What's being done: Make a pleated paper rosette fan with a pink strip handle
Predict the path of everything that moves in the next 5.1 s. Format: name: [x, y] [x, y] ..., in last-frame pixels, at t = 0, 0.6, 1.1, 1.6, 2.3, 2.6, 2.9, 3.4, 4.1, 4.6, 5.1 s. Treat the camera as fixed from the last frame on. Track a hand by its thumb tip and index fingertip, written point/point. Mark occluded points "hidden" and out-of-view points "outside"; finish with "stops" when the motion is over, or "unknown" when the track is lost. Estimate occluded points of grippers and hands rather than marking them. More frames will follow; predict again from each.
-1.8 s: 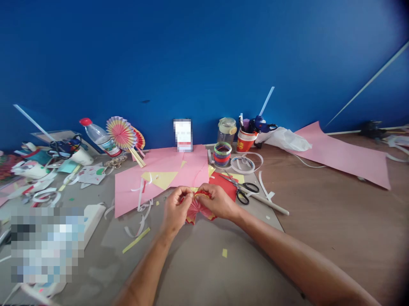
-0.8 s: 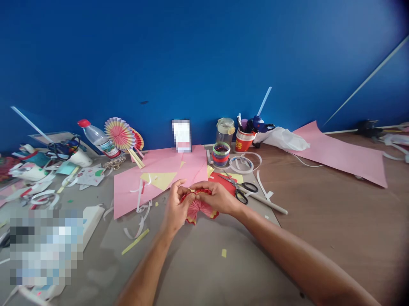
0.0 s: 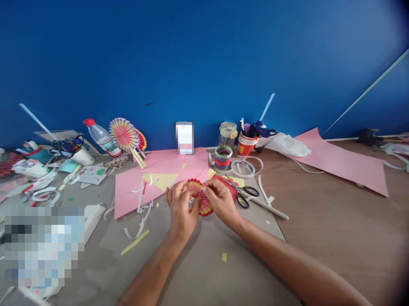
red, yellow and pink pleated paper rosette: [200, 198] [200, 205] [200, 189] [199, 188] [195, 188] [198, 186] [200, 184] [202, 184] [206, 184] [206, 185] [196, 179]
left hand: [197, 196]/[197, 195] [194, 197]/[197, 198] [194, 196]/[194, 196] [197, 195]/[192, 187] [188, 194]/[190, 190] [192, 192]/[173, 178] [194, 190]/[191, 187] [187, 187]/[188, 189] [202, 193]/[201, 194] [203, 193]/[202, 196] [191, 189]/[192, 189]
right hand: [204, 188]/[204, 189] [201, 191]/[202, 193] [211, 178]/[214, 180] [212, 179]/[214, 182] [209, 183]/[210, 185] [212, 179]/[214, 180] [214, 177]/[216, 179] [215, 176]/[217, 178] [219, 175]/[220, 177] [219, 175]/[220, 177] [210, 182]/[206, 179]

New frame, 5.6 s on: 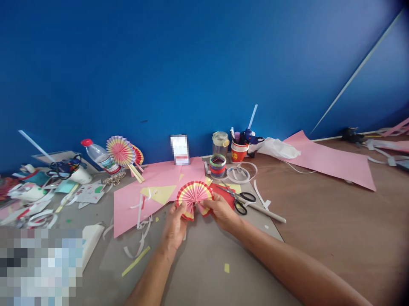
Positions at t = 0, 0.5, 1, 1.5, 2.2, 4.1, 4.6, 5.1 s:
red, yellow and pink pleated paper rosette: [195, 198] [197, 197] [198, 197] [198, 198] [189, 194] [188, 195] [185, 194] [176, 192]
left hand: [189, 200]/[190, 198] [197, 203]/[196, 204] [200, 203]/[200, 198] [202, 204]/[200, 200] [192, 200]/[190, 199] [191, 201]/[191, 203] [187, 200]/[187, 201] unknown
right hand: [200, 200]/[202, 201] [200, 199]/[202, 201] [200, 197]/[203, 197] [200, 197]/[202, 196] [210, 191]/[206, 195] [193, 216]/[195, 215] [194, 207]/[196, 213] [199, 230]/[197, 230]

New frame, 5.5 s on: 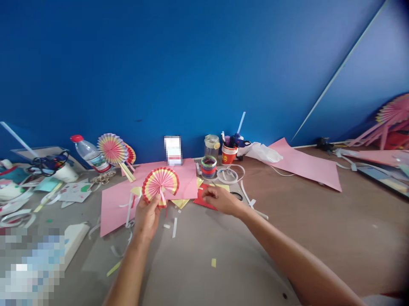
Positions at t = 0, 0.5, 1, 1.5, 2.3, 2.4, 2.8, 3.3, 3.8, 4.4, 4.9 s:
red, yellow and pink pleated paper rosette: [160, 185] [171, 191] [194, 216] [197, 219] stops
white tape roll: [228, 176] [228, 176] [228, 176] [226, 175] [197, 215] [197, 217] [199, 214] [199, 218] [199, 221] [199, 220] [209, 248]
left hand: [161, 193]/[158, 189] [169, 196]/[166, 191] [191, 216]/[189, 202] [184, 210]/[180, 206] [192, 218]/[198, 219] [190, 220]/[195, 221] [186, 218]/[196, 218] [190, 224]/[193, 226] [192, 229]/[195, 233] [191, 216]/[196, 213] [184, 213]/[183, 215]
right hand: [206, 198]/[204, 200] [201, 208]/[197, 208] [228, 181]/[223, 181] [226, 182]/[223, 181] [208, 219]/[205, 221] [211, 215]/[206, 219] [215, 201]/[209, 209] [213, 205]/[208, 211] [209, 211]/[205, 216] [207, 205]/[206, 212] [204, 218]/[202, 234]

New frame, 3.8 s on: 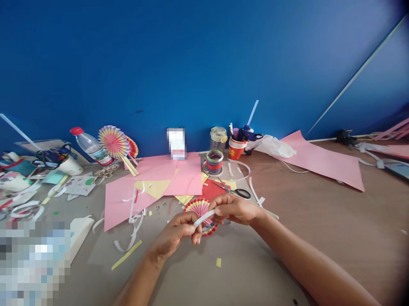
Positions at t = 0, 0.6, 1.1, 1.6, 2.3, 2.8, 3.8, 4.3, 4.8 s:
white tape roll: [204, 223] [204, 221] [215, 254] [209, 237] [216, 222] [240, 170] [239, 174] stops
left hand: [196, 230]/[199, 234] [195, 216]/[201, 212] [188, 214]/[187, 216] [183, 204]/[180, 209] [183, 209]/[181, 212] [169, 197]/[170, 194] [160, 203]/[162, 195] stops
right hand: [215, 212]/[211, 217] [213, 206]/[211, 212] [210, 220]/[207, 235] [208, 228]/[204, 225] [212, 208]/[208, 204] [244, 163]/[242, 161] [187, 184]/[182, 180] [169, 180]/[168, 179] [168, 182]/[167, 181]

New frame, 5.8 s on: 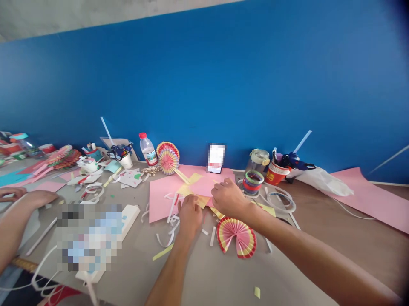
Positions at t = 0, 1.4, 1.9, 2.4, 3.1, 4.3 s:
wide pink paper strip: [204, 184] [240, 233] [238, 234] [237, 236] [236, 235] [235, 232]
yellow paper square: [192, 186] [201, 187] stops
left hand: [195, 205]/[199, 198] [213, 249]/[220, 250] [222, 277]/[231, 281] [221, 272]/[230, 276] [222, 273]/[229, 275] [219, 269]/[225, 272]
right hand: [214, 197]/[216, 198] [272, 269]/[268, 277] [265, 276]/[262, 280] [267, 280]/[267, 285] [263, 280]/[265, 291] [259, 268]/[260, 276]

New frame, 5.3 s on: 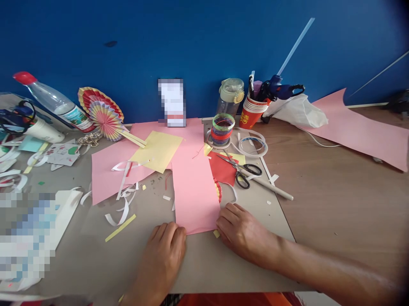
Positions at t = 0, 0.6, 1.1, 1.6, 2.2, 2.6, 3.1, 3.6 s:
left hand: [180, 235]/[185, 238] [180, 227]/[179, 237] [177, 233]/[187, 229] [182, 233]/[184, 240] [178, 231]/[185, 234] [175, 236]/[186, 235] [176, 235]/[185, 239] [174, 234]/[182, 238]
right hand: [221, 226]/[225, 234] [222, 218]/[226, 226] [228, 224]/[229, 232] [222, 225]/[226, 232] [224, 223]/[223, 228] unknown

